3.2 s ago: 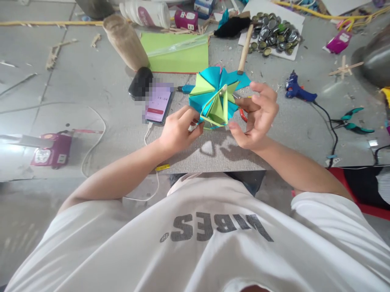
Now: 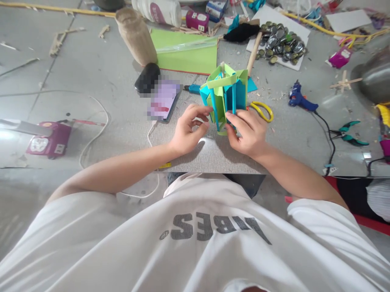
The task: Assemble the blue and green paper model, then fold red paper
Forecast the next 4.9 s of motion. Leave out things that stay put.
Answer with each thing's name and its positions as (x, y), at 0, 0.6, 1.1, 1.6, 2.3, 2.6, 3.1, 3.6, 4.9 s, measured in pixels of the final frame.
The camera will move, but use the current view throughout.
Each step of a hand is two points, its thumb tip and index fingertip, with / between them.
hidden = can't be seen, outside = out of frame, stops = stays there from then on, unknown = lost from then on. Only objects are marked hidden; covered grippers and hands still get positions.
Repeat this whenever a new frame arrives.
blue and green paper model: (224, 96) (220, 101) (224, 98) (234, 114) (232, 102) (229, 107) (227, 109) (225, 117) (211, 100)
left hand: (209, 122)/(212, 111) (209, 125)/(210, 116) (220, 125)/(201, 126) (210, 127)/(210, 120) (205, 123)/(200, 127) (200, 118)/(195, 124) (204, 118)/(198, 114) (214, 127)/(204, 120) (208, 113)/(199, 99)
right hand: (225, 126)/(220, 115) (226, 128)/(216, 122) (219, 136)/(212, 138) (234, 148)/(237, 150) (233, 133)/(244, 131) (239, 129)/(250, 124) (233, 132)/(231, 127) (225, 141)/(223, 142) (230, 112)/(233, 118)

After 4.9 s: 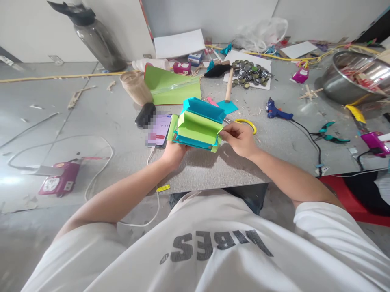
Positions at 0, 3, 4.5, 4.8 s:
blue and green paper model: (198, 125) (209, 125) hidden (217, 70)
left hand: (197, 136)/(188, 125) (200, 142)/(193, 135) (198, 145)/(199, 147) (199, 146)/(200, 147)
right hand: (214, 133)/(220, 136) (227, 131)/(228, 135) unknown

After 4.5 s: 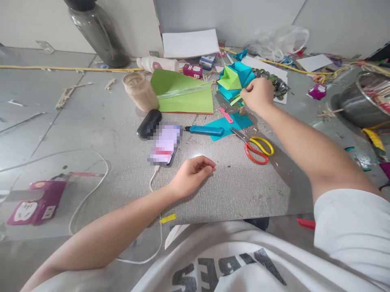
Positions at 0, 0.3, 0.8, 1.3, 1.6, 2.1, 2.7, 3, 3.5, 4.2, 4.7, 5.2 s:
green paper sheet: (182, 92) (182, 92) (182, 92) (182, 92) (182, 92) (182, 92) (182, 92) (182, 92) (182, 92) (183, 89) (181, 85) (178, 85)
red paper sheets: (189, 114) (189, 114) (189, 114) (189, 114) (189, 114) (189, 114) (189, 114) (189, 114) (189, 114) (189, 114) (189, 114) (197, 104)
left hand: (213, 169)/(213, 170) (214, 171)/(213, 170) (215, 171)/(214, 171) (217, 170)/(213, 169) (217, 171)/(214, 170) (216, 171)/(213, 170) (215, 171)/(213, 170) (216, 172)/(213, 171) (207, 162)/(207, 160) (194, 113)/(197, 99) (178, 97)/(185, 85) (184, 117)/(181, 109)

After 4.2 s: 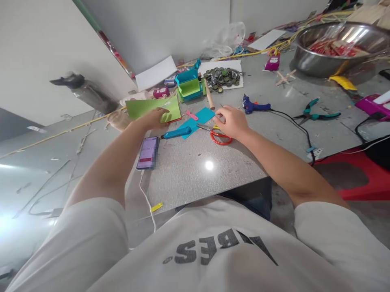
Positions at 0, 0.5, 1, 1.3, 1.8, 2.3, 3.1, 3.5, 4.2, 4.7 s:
red paper sheets: (162, 124) (162, 124) (168, 116) stops
left hand: (168, 123)/(169, 112) (152, 116)/(155, 105) (163, 129)/(160, 124) (158, 123)/(159, 123) (160, 128)/(159, 124) (159, 127)/(159, 122) (160, 126)/(159, 122) (160, 126)/(159, 122) (158, 120)/(156, 113) (165, 121)/(165, 119)
right hand: (214, 119)/(214, 119) (184, 109)/(185, 112) (170, 102)/(174, 106) (169, 101)/(173, 103) (177, 108)/(176, 105) unknown

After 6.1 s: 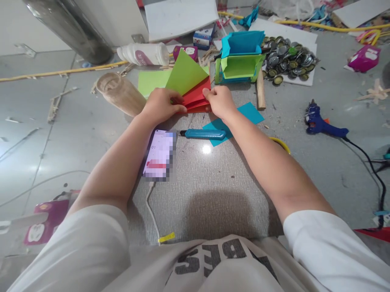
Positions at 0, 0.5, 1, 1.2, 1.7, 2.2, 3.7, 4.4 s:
left hand: (186, 109)/(185, 104) (183, 110)/(184, 104) (182, 110)/(183, 105) (182, 112)/(184, 106) (183, 106)/(186, 104) (203, 88)/(199, 99) (200, 97)/(198, 98) (201, 96)/(199, 93)
right hand: (198, 87)/(207, 98) (200, 91)/(210, 94) (200, 74)/(207, 95) (207, 70)/(207, 96) (198, 82)/(206, 97) (200, 95)/(197, 97) (201, 95)/(205, 101) (201, 93)/(204, 100)

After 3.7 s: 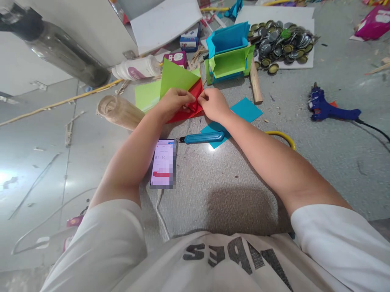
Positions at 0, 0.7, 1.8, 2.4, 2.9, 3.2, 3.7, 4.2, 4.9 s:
green paper sheet: (171, 83) (170, 81) (170, 80) (168, 80) (161, 83) (165, 80) (159, 85) (161, 85) (160, 81)
left hand: (195, 101)/(192, 103) (195, 100)/(192, 97) (197, 102)/(193, 95) (198, 92)/(192, 103) (202, 94)/(190, 102) (199, 95)/(190, 101) (200, 103)/(193, 102) (197, 110)/(193, 104) (195, 107)/(192, 102)
right hand: (195, 98)/(199, 104) (195, 97)/(198, 103) (198, 97)/(198, 98) (191, 97)/(197, 101) (191, 98)/(197, 102) (194, 99)/(198, 103) (189, 93)/(198, 101) (189, 94)/(198, 100) (188, 99)/(196, 100)

